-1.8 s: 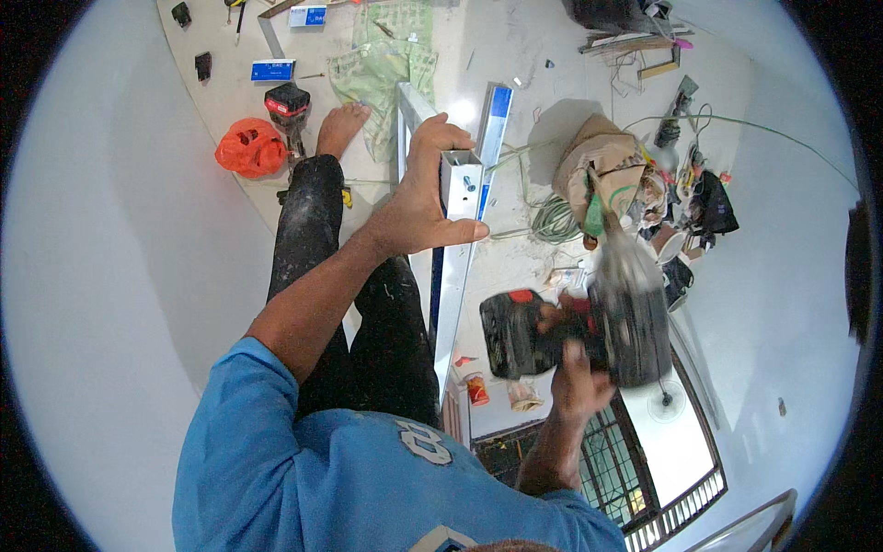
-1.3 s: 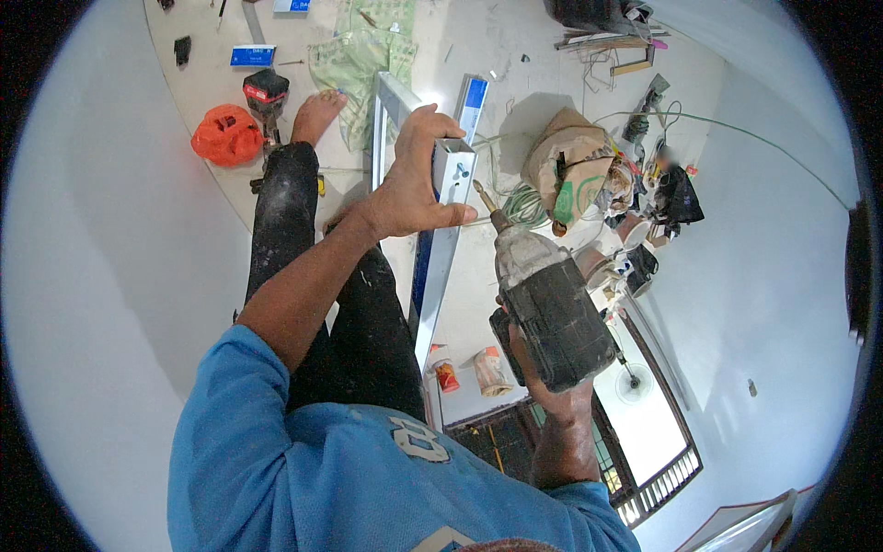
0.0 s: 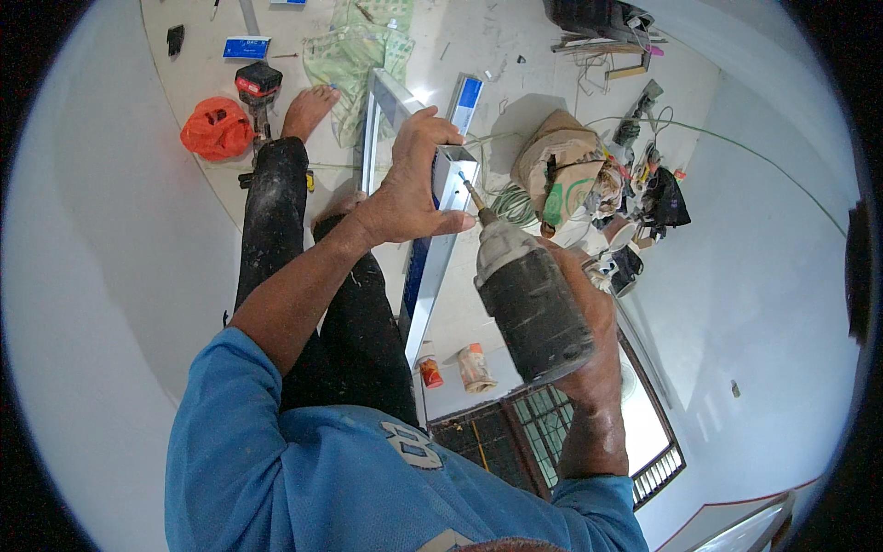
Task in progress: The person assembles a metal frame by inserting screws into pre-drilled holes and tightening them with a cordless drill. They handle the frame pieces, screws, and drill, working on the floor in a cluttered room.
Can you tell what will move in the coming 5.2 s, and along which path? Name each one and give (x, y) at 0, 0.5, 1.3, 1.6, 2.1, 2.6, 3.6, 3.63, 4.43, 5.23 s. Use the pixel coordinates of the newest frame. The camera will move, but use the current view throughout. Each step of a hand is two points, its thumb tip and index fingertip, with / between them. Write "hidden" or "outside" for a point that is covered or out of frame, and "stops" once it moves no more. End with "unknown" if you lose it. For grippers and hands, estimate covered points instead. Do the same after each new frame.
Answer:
white aluminium frame with blue labels: (444, 201) (442, 202) (441, 202) (441, 201) (443, 203) (438, 205) (410, 199) (411, 199) (389, 194) (432, 198)
black and grey cordless drill with screwdriver bit: (531, 297) (536, 287) (536, 288) (542, 286) (531, 288) (569, 257) (397, 179) (396, 178) (399, 129) (425, 107)
left hand: (475, 229)/(460, 135) (475, 229)/(460, 137) (474, 227)/(459, 138) (473, 226)/(460, 138) (475, 226)/(461, 138) (458, 224)/(454, 137) (402, 213)/(388, 160) (403, 214)/(387, 159) (395, 241)/(376, 215) (433, 235)/(419, 191)
right hand: (506, 319)/(531, 241) (511, 309)/(530, 234) (511, 318)/(531, 237) (514, 310)/(534, 237) (514, 308)/(528, 228) (535, 266)/(554, 220) (390, 183)/(403, 167) (389, 183)/(402, 166) (400, 124)/(411, 115) (450, 197)/(440, 158)

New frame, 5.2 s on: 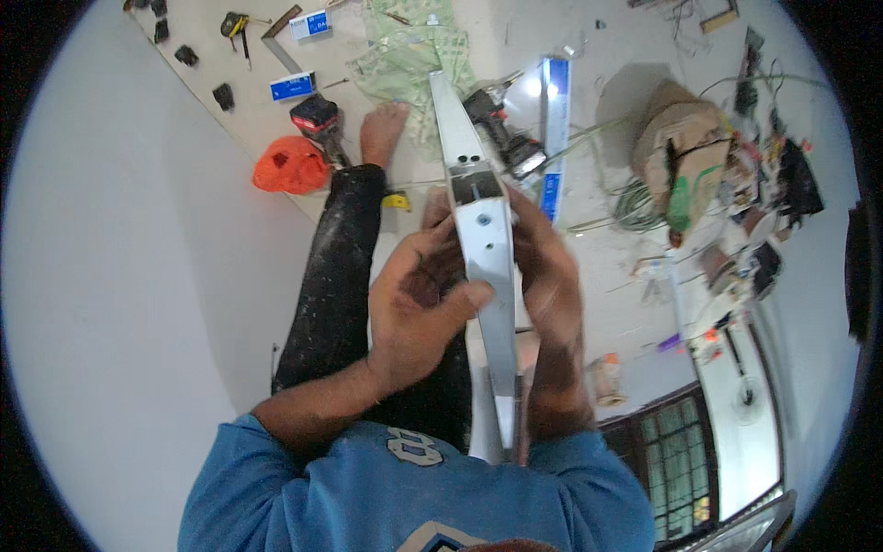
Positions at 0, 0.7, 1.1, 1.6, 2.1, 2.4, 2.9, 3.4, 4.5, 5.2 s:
white aluminium frame with blue labels: (483, 241) (543, 221) (545, 225) (535, 226) (490, 229) (470, 216) (436, 184) (486, 229) (490, 237) (490, 238)
long silver screw: hidden hidden hidden hidden hidden hidden hidden (564, 88) (474, 251) (481, 262)
left hand: (480, 294)/(463, 234) (507, 108)/(529, 116) (509, 106)/(532, 117) (473, 102)/(524, 114) (446, 143)/(500, 179) (433, 157)/(500, 204) (388, 182)/(492, 228) (416, 147)/(506, 177) (441, 145)/(514, 161) (439, 145)/(512, 158)
right hand: (504, 240)/(501, 179) (517, 266)/(553, 211) (518, 268)/(554, 211) (511, 264)/(548, 212) (521, 299)/(522, 254) (530, 71)/(538, 74) (526, 58)/(531, 55) (578, 110)/(578, 100) (489, 287)/(476, 263) (489, 290)/(488, 271)

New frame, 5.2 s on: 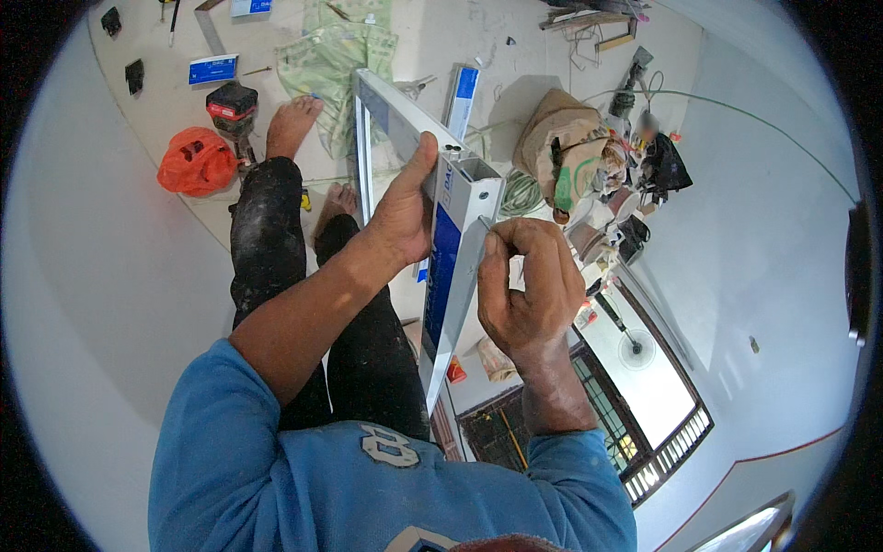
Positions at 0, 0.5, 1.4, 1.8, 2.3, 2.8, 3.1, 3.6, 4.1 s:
right hand: (491, 248)/(500, 230) (492, 243)/(498, 227) (492, 249)/(494, 226) (491, 246)/(497, 225) (484, 239)/(501, 217) (488, 237)/(496, 220) (483, 242)/(493, 226) (477, 236)/(491, 227) (475, 244)/(486, 228)

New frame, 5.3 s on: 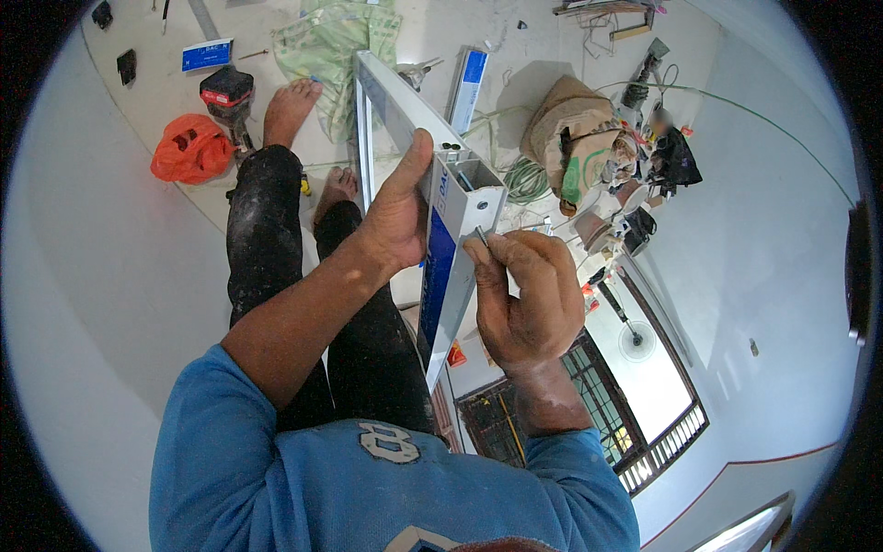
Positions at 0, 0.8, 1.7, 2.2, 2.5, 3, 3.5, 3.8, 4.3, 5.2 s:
white aluminium frame with blue labels: (450, 211) (430, 203) (443, 188) (439, 185) (413, 186) (413, 180) (424, 230) (437, 227) (434, 220) (437, 219)
black and grey cordless drill with screwdriver bit: (413, 73) (413, 73) (413, 73) (413, 73) (413, 73) (444, 101) (631, 343) (641, 440) (622, 430) (643, 424)
long silver screw: (483, 236) (464, 259) (484, 270) (473, 266) (460, 256) (442, 242) (426, 230) (446, 214) (449, 217) (454, 220)
left hand: (404, 124)/(475, 156) (375, 151)/(464, 172) (417, 162)/(476, 188) (393, 152)/(472, 167) (368, 136)/(427, 150) (411, 132)/(433, 159) (430, 106)/(434, 135) (442, 109)/(437, 128) (430, 111)/(443, 125) (433, 112)/(447, 127)
right hand: (473, 252)/(492, 236) (461, 283)/(477, 260) (465, 285)/(492, 271) (470, 272)/(511, 265) (412, 133)/(439, 119) (409, 120)/(427, 109) (523, 344)/(530, 320) (501, 388)/(531, 328) (500, 382)/(509, 352) (519, 373)/(516, 349)

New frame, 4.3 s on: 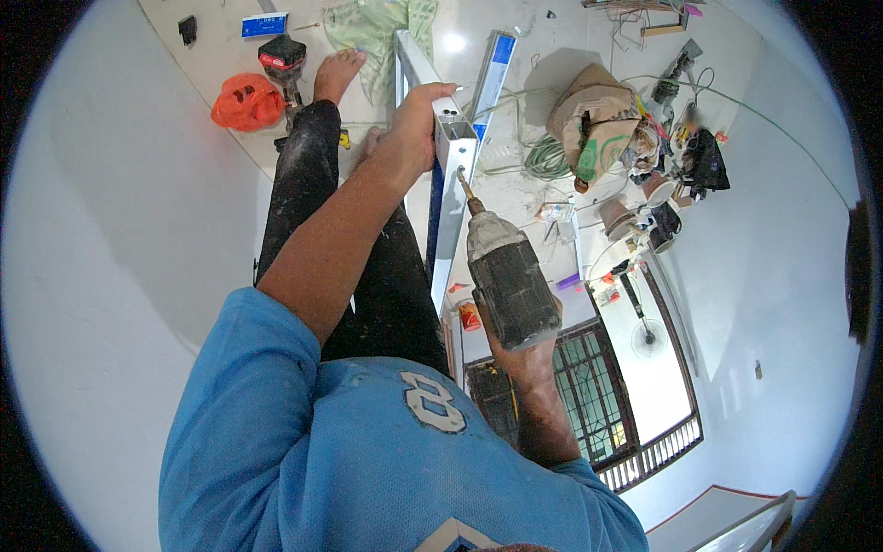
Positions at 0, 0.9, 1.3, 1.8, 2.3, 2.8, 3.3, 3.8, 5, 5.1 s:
black and grey cordless drill with screwdriver bit: (509, 279) (522, 273) (529, 271) (532, 269) (535, 269) (533, 270) (491, 270) (492, 266) (490, 273) (490, 273)
right hand: (475, 299)/(486, 277) (489, 291)/(491, 272) (497, 288)/(491, 268) (501, 291)/(495, 267) (502, 290)/(495, 267) (498, 290)/(497, 263) (478, 290)/(512, 216) (483, 296)/(508, 226) stops

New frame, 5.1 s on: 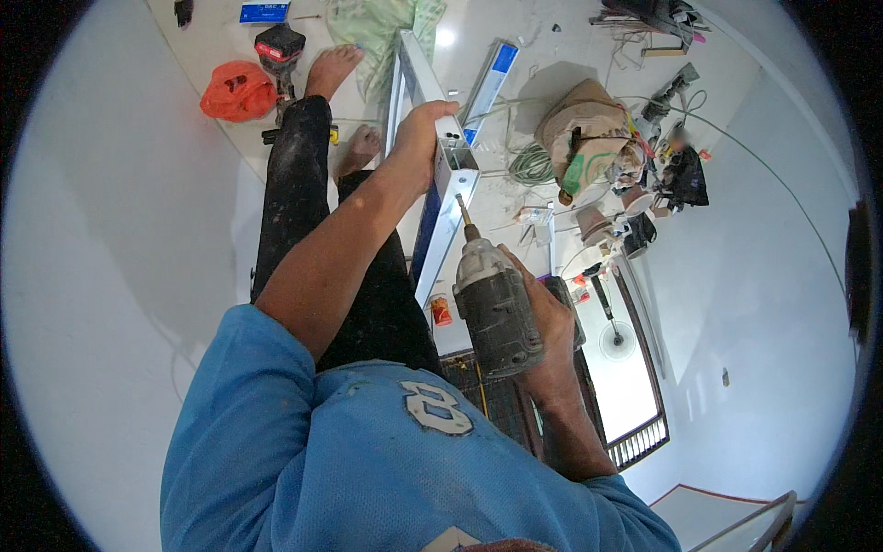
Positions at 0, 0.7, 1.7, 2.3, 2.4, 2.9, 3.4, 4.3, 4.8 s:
white aluminium frame with blue labels: (447, 184) (451, 183) (455, 177) (445, 170) (445, 162) (451, 147) (465, 177) (467, 168) (458, 170)
black and grey cordless drill with screwdriver bit: (499, 306) (503, 301) (507, 293) (484, 99) (475, 64) (450, 25) (454, 36) stops
long silver screw: (458, 196) (463, 195) (466, 188) hidden hidden hidden (484, 203) (494, 187) (512, 54)
left hand: (454, 103)/(457, 115) (457, 103)/(465, 115) (459, 100)/(462, 111) (446, 92)/(450, 107) (445, 96)/(450, 114) (446, 113)/(463, 155) (471, 100)/(479, 126) (472, 97)/(484, 112) (457, 94)/(478, 109)
right hand: (483, 309)/(509, 245) (485, 311)/(518, 241) (473, 307)/(514, 244) (477, 118)/(519, 78) (462, 78)/(495, 45) (439, 32)/(469, 14) (485, 202)/(496, 200) (496, 202)/(503, 199) (516, 67)/(520, 59)

